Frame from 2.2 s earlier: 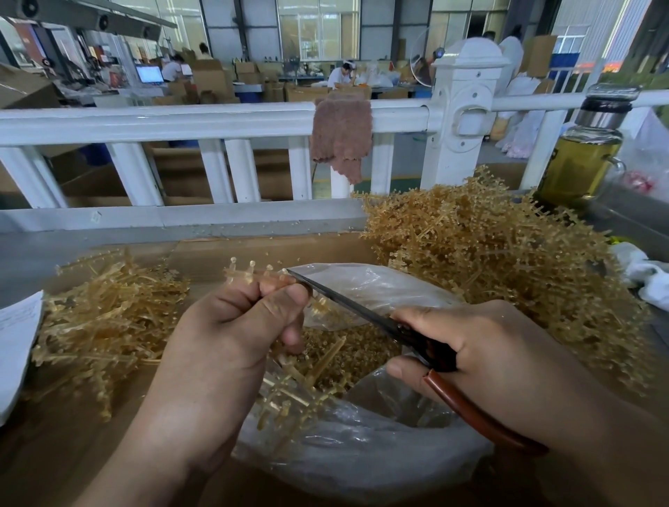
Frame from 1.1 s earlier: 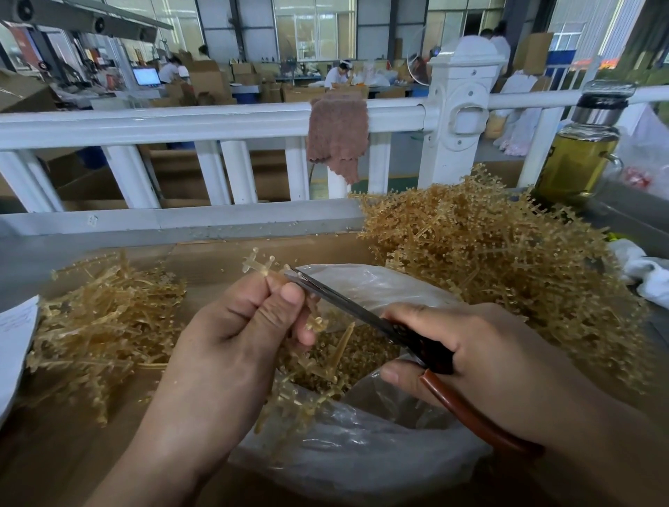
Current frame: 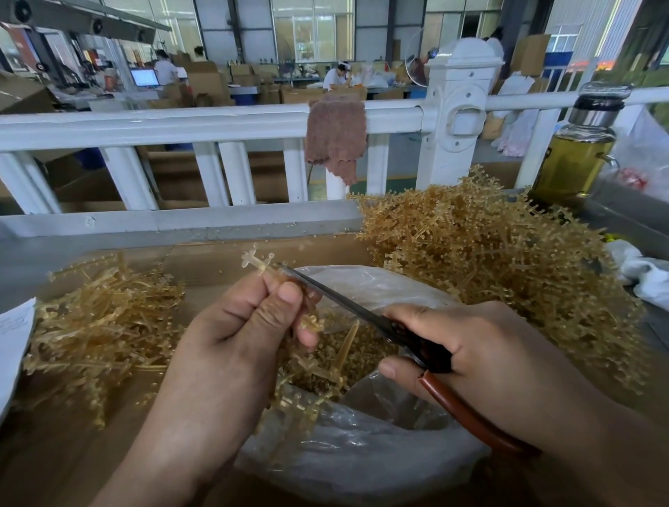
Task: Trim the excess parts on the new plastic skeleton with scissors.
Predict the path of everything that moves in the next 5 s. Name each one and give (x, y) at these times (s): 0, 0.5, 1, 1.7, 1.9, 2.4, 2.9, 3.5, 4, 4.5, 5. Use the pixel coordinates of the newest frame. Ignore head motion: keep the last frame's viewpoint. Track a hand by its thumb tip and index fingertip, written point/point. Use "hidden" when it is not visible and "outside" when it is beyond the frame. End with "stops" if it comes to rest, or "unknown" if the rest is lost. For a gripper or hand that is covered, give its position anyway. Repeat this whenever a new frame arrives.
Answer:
amber branched plastic skeleton: (298, 317) (289, 323) (294, 325) (293, 323) (293, 324) (295, 329) (296, 332) stops
left hand: (296, 278)/(312, 311) (271, 284)/(277, 294) (279, 284)/(289, 303) (280, 284)/(282, 301) (287, 280)/(281, 302) (280, 283)/(287, 301) (288, 283)/(292, 306) (295, 285)/(300, 315) (287, 285)/(295, 310) (274, 278)/(299, 308) (282, 280)/(302, 311)
right hand: (384, 363)/(374, 330) (380, 371)/(381, 332) (378, 372)/(373, 335) (382, 363)/(376, 329) (383, 365)/(373, 333) (376, 373)/(372, 337) (379, 369)/(378, 337) (380, 374)/(373, 329) (379, 365)/(372, 339) (369, 369)/(360, 330) (376, 365)/(364, 328)

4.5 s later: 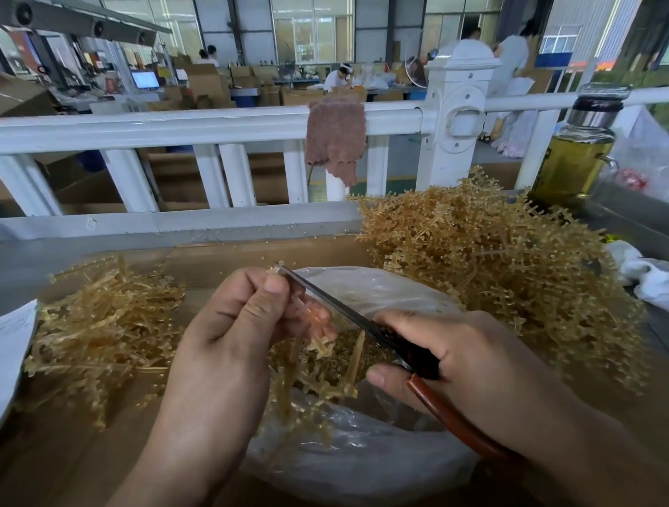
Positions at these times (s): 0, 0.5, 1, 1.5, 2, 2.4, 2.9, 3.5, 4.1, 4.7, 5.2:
scissors with red-brown handles: (401, 348) (405, 348) (403, 351) (397, 334) (449, 292) (452, 286) (461, 282) (451, 289) (411, 330) (401, 346) (407, 355)
amber branched plastic skeleton: (296, 337) (300, 337) (300, 339) (330, 360) (385, 328) (387, 332) (395, 313) (341, 287) (248, 258) (236, 249) (248, 257)
left hand: (273, 280)/(299, 310) (281, 282)/(302, 312) (282, 282)/(308, 310) (335, 291)/(339, 320) (392, 357)/(388, 336) (354, 327)/(357, 335) (414, 368)/(400, 350) (351, 320)/(345, 321) (261, 279)/(250, 290) (239, 272)/(243, 283) (250, 283)/(248, 290)
right hand: (368, 370)/(360, 331) (375, 366)/(364, 329) (373, 371)/(368, 343) (344, 365)/(340, 315) (399, 314)/(395, 272) (400, 312)/(404, 267) (402, 307)/(419, 257) (391, 325)/(403, 261) (376, 364)/(369, 305) (366, 392)/(351, 323) (377, 398)/(366, 332)

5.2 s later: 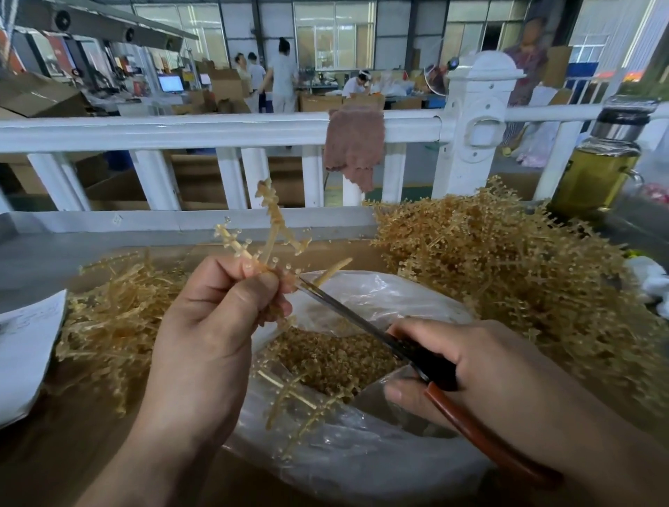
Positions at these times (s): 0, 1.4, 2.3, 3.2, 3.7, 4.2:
amber branched plastic skeleton: (270, 256) (286, 262) (280, 260) (290, 261) (291, 266) (297, 268)
left hand: (270, 281)/(268, 287) (283, 289)/(283, 289) (278, 286)/(276, 290) (287, 291)/(287, 296) (293, 292)/(295, 300) (292, 292)/(301, 301)
right hand: (389, 398)/(380, 335) (400, 380)/(393, 337) (396, 381)/(387, 310) (392, 382)/(381, 337) (393, 382)/(387, 335) (396, 378)/(381, 331)

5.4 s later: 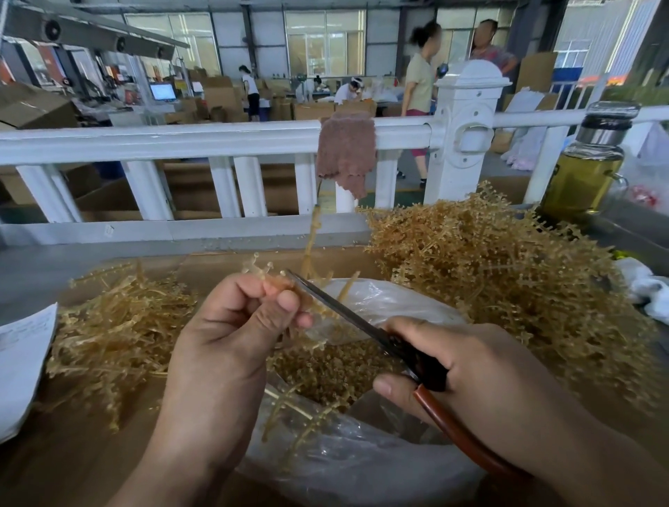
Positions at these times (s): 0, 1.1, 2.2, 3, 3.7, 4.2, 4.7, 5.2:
amber branched plastic skeleton: (298, 284) (297, 286) (296, 290) (295, 292) (300, 296) (300, 296) (302, 299) (295, 298)
left hand: (298, 299)/(286, 300) (299, 297)/(292, 305) (286, 298)/(287, 303) (276, 286)/(286, 312) (285, 291)/(287, 323) (282, 290)/(287, 321) (287, 293)/(287, 323) (279, 287)/(293, 318)
right hand: (379, 389)/(376, 319) (382, 376)/(374, 339) (393, 373)/(386, 339) (381, 387)/(375, 330) (398, 375)/(377, 331) (389, 381)/(382, 338) (389, 379)/(385, 332) (384, 391)/(384, 326)

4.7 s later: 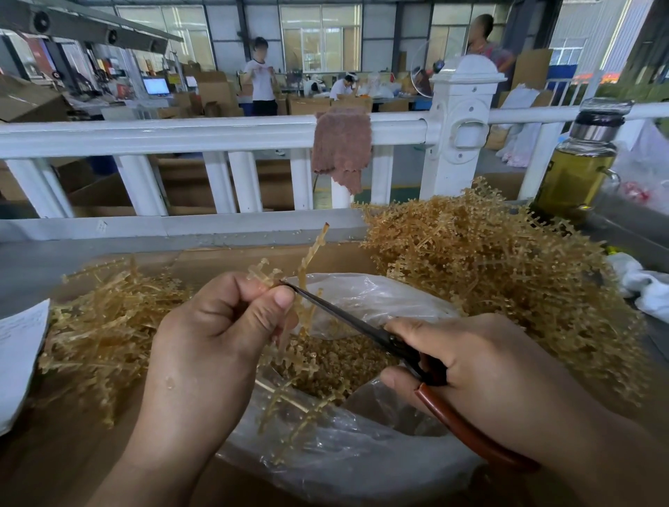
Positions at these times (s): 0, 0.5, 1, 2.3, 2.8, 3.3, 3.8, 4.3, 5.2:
scissors with red-brown handles: (410, 355) (405, 355) (406, 353) (399, 352) (398, 354) (399, 352) (395, 355) stops
amber branched plastic skeleton: (298, 293) (291, 292) (298, 291) (301, 292) (305, 293) (314, 294) (312, 293) (314, 295) (318, 294)
left hand: (284, 287)/(283, 316) (275, 281)/(289, 312) (280, 285)/(290, 318) (279, 292)/(284, 309) (291, 294)/(295, 313) (296, 297)/(304, 312) (291, 297)/(296, 315) (298, 300)/(304, 313) (305, 299)/(310, 310)
right hand: (385, 372)/(381, 326) (380, 383)/(380, 320) (382, 372)/(378, 342) (374, 387)/(368, 317) (372, 393)/(366, 321) (375, 377)/(369, 327) (371, 379)/(361, 330) (368, 382)/(357, 332) (368, 371)/(357, 328)

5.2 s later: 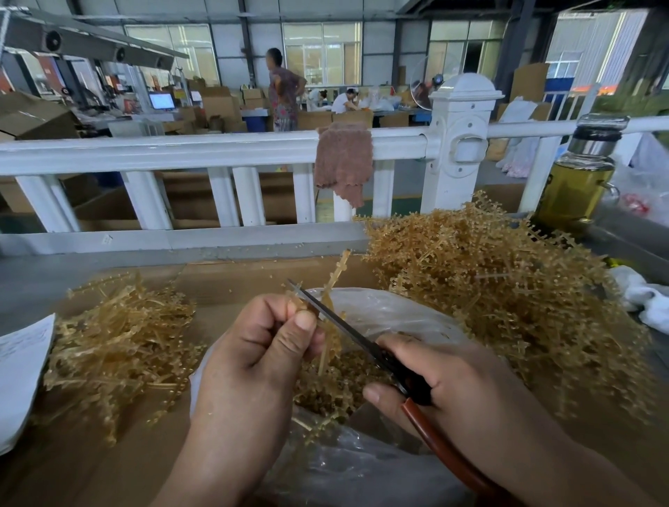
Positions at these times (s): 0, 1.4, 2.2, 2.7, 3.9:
scissors with red-brown handles: (397, 371) (474, 306) (400, 362) (387, 379) (389, 377)
amber branched plastic skeleton: (322, 313) (401, 319) (281, 287) (255, 269) (260, 263)
left hand: (309, 318)/(314, 328) (392, 387)/(376, 328) (277, 304)/(267, 312) (255, 290)/(253, 298) (262, 299)/(250, 299)
right hand: (372, 391)/(360, 345) (425, 317)/(444, 269) (359, 396)/(355, 335) (339, 414)/(344, 336) (356, 414)/(358, 365)

